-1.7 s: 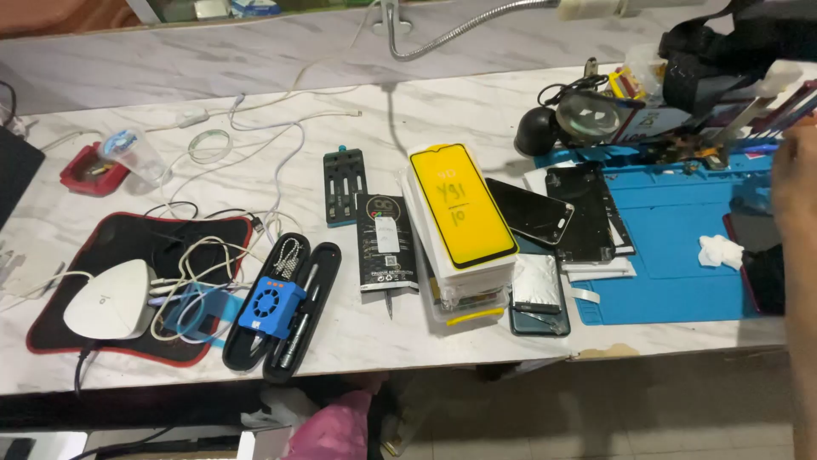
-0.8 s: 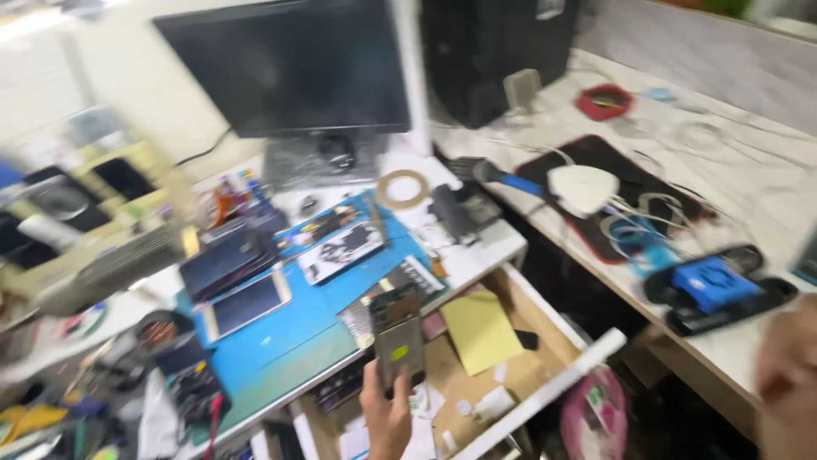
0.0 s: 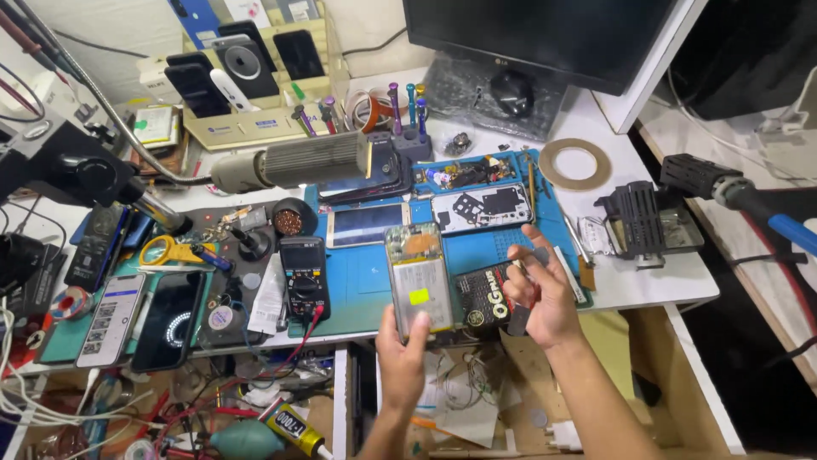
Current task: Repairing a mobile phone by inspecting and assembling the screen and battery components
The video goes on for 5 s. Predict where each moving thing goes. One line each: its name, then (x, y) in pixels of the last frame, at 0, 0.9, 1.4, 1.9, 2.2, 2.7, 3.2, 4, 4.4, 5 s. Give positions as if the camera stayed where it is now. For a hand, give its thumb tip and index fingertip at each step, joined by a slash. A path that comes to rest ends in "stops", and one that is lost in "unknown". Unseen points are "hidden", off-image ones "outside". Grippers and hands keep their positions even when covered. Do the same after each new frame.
slim white blade case with red label: (526, 271) (528, 300) (533, 296) (521, 305) (482, 303) (482, 307) (477, 302) (387, 278) (391, 277) (383, 285)
left hand: (425, 315)/(423, 302) (424, 337)/(389, 285) (421, 330)/(397, 288) (500, 313)/(501, 327) (471, 309)/(475, 322) (486, 319)/(475, 300) (474, 311)/(487, 326) (357, 303)/(366, 287) (364, 306)/(370, 279) (425, 319)/(391, 287)
right hand: (523, 257)/(521, 230) (558, 252)/(533, 232) (555, 252)/(526, 227) (552, 260)/(513, 243) (517, 274)/(478, 255) (496, 276)/(465, 288) (497, 272)/(484, 281) (527, 260)/(506, 285) (526, 263)/(507, 286) (521, 264)/(503, 288)

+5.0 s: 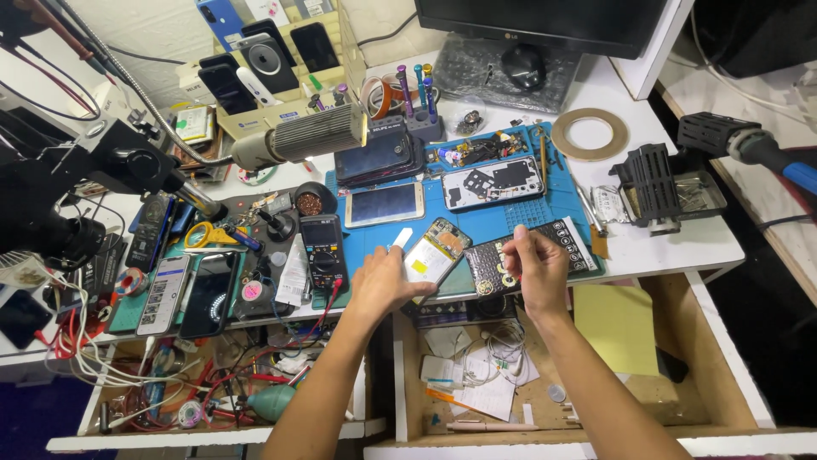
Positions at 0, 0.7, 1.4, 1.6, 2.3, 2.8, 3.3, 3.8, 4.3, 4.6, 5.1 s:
opened phone with exposed battery: (431, 258) (423, 250) (523, 235) (526, 237) (532, 235) (530, 237) (527, 238) (486, 244) (475, 256) (475, 261) (512, 254)
left hand: (431, 287)/(400, 258) (414, 257)/(412, 250) (516, 280)/(484, 241) (517, 288)/(502, 271) (515, 285)/(515, 274) (517, 295)/(515, 280) (519, 298)/(511, 272) (481, 286)/(467, 242) (468, 267)/(470, 237) (449, 259)/(467, 240) (480, 270)/(488, 252)
right hand: (520, 228)/(503, 253) (498, 240)/(482, 257) (534, 235)/(498, 209) (558, 238)/(501, 207) (555, 236)/(512, 209) (541, 235)/(507, 213) (543, 235)/(509, 213) (472, 261)/(487, 230) (472, 252)/(493, 222) (486, 250)/(475, 236) (520, 239)/(490, 232)

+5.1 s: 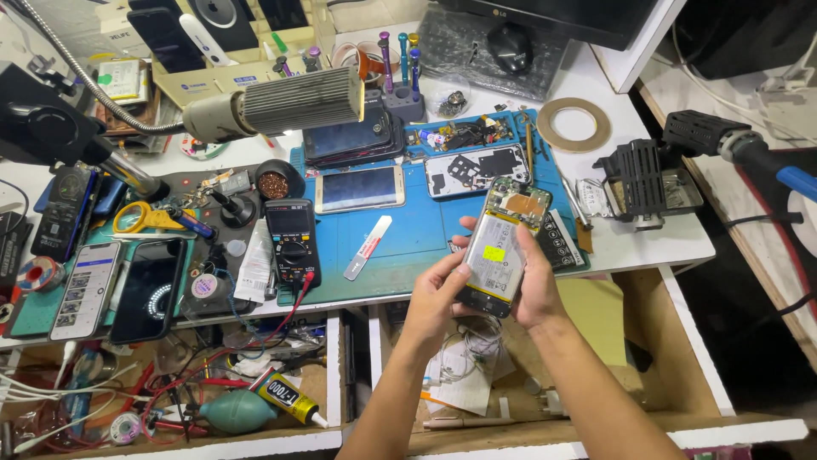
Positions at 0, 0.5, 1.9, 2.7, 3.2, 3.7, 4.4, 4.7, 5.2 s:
opened phone with exposed battery: (500, 248) (491, 244) (706, 235) (655, 230) (617, 224) (506, 233) (502, 234) (504, 235) (510, 232)
black OG Plus screen protector pack: (551, 243) (551, 243) (525, 246) (514, 249) (484, 248) (503, 247) stops
grey precision screwdriver: hidden hidden hidden hidden hidden (271, 275) (202, 278) (154, 287) (367, 259)
left hand: (469, 266)/(475, 246) (458, 256)/(462, 242) (528, 288)/(523, 212) (505, 280)/(505, 222) (475, 272)/(465, 251) (275, 294)/(264, 294) (218, 261)/(214, 259) (180, 272)/(163, 266) (372, 252)/(377, 237)
right hand: (514, 234)/(479, 225) (489, 242)/(467, 218) (696, 229)/(686, 193) (650, 228)/(672, 193) (623, 226)/(634, 190) (500, 234)/(491, 201) (495, 236)/(483, 205) (498, 233)/(486, 204) (500, 233)/(490, 203)

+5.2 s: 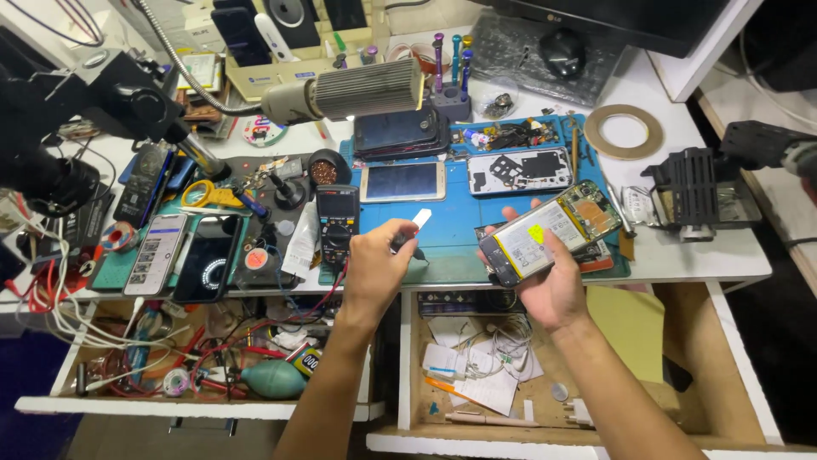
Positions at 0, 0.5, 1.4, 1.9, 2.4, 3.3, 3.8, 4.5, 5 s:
opened phone with exposed battery: (550, 233) (542, 237) (546, 236) (638, 214) (662, 214) (677, 211) (678, 210) (591, 227) (587, 220)
black OG Plus screen protector pack: (549, 247) (549, 247) (549, 247) (549, 247) (549, 247) (556, 225) (551, 220) (579, 66) (601, 75)
grey precision screwdriver: (408, 247) (450, 238) (474, 230) (436, 250) (436, 246) (424, 254) stops
left hand: (413, 241)/(419, 227) (460, 247)/(450, 208) (481, 237)/(472, 197) (435, 257)/(435, 249) (444, 252)/(441, 238) (505, 243)/(533, 218) (499, 243)/(515, 226) (531, 89)/(551, 70) (572, 101)/(599, 73)
right hand: (541, 232)/(532, 203) (519, 246)/(529, 212) (523, 238)/(533, 211) (608, 219)/(634, 178) (635, 215)/(664, 177) (650, 215)/(681, 177) (654, 217)/(684, 174) (577, 231)/(593, 191) (572, 225)/(582, 191)

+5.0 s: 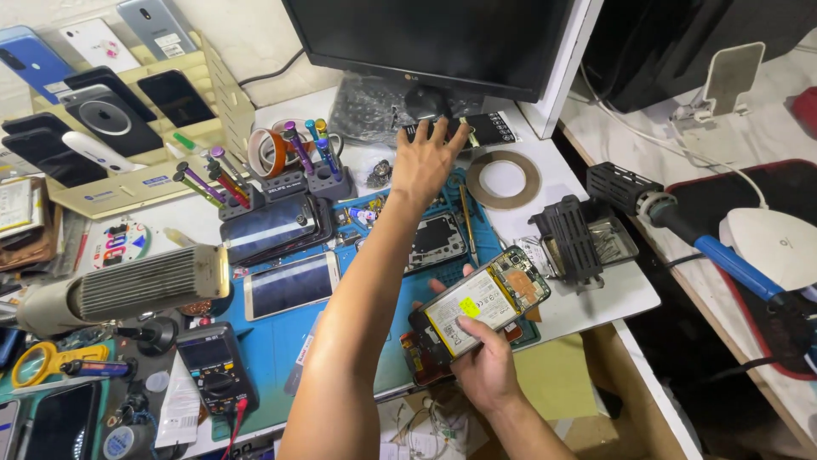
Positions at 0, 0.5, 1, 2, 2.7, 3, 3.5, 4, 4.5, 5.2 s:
opened phone with exposed battery: (480, 304) (480, 304) (495, 299) (587, 285) (592, 292) (584, 294) (551, 292) (448, 331) stops
black OG Plus screen protector pack: (466, 130) (469, 152) (465, 158) stops
grey precision screwdriver: (326, 369) (326, 369) (326, 369) (326, 369) (326, 369) (326, 369) (326, 369) (335, 346) (353, 351) (362, 348)
red-backed replacement screen: (434, 354) (434, 354) (434, 354) (458, 347) (488, 273) (494, 258) (503, 264) stops
left hand: (447, 157)/(464, 128) (443, 166)/(475, 142) (437, 167)/(461, 145) (443, 393)/(416, 325) (514, 300)/(467, 291) (522, 280)/(472, 269) (452, 321)/(443, 317) (326, 362)/(333, 354) (360, 355)/(332, 329) (369, 350)/(346, 326)
right hand: (463, 319)/(470, 267) (460, 317)/(465, 266) (475, 311)/(481, 265) (563, 303)/(586, 238) (574, 311)/(593, 243) (565, 313)/(583, 245) (530, 309)/(541, 242) (425, 349)/(431, 300) (422, 347)/(434, 300) (417, 350)/(435, 303)

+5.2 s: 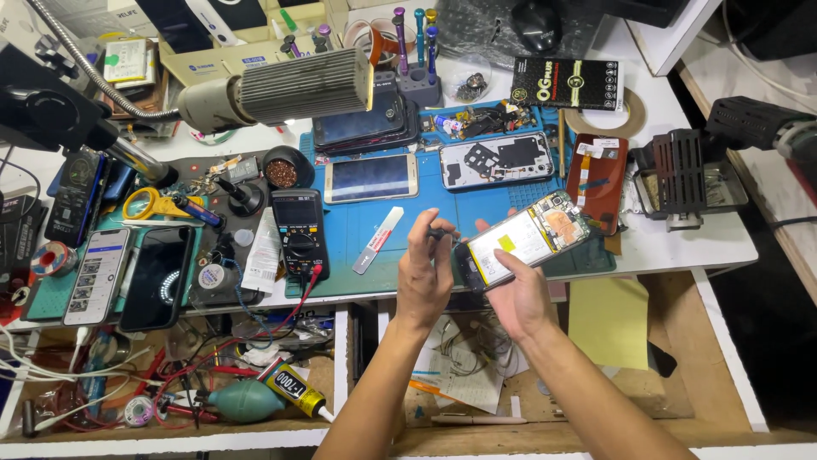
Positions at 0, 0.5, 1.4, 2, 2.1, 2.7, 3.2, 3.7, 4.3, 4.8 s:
grey precision screwdriver: (442, 235) (440, 236) (453, 234) (463, 226) (467, 234) (460, 227) (461, 227) (462, 226) (456, 228) (455, 227)
left hand: (446, 241)/(432, 209) (443, 240)/(428, 211) (450, 242)/(452, 238) (474, 227)/(465, 215) (467, 236)/(470, 224) (464, 233)/(459, 217) (465, 229)/(461, 214) (465, 237)/(466, 219) (464, 220)/(450, 214) (468, 214)/(446, 210)

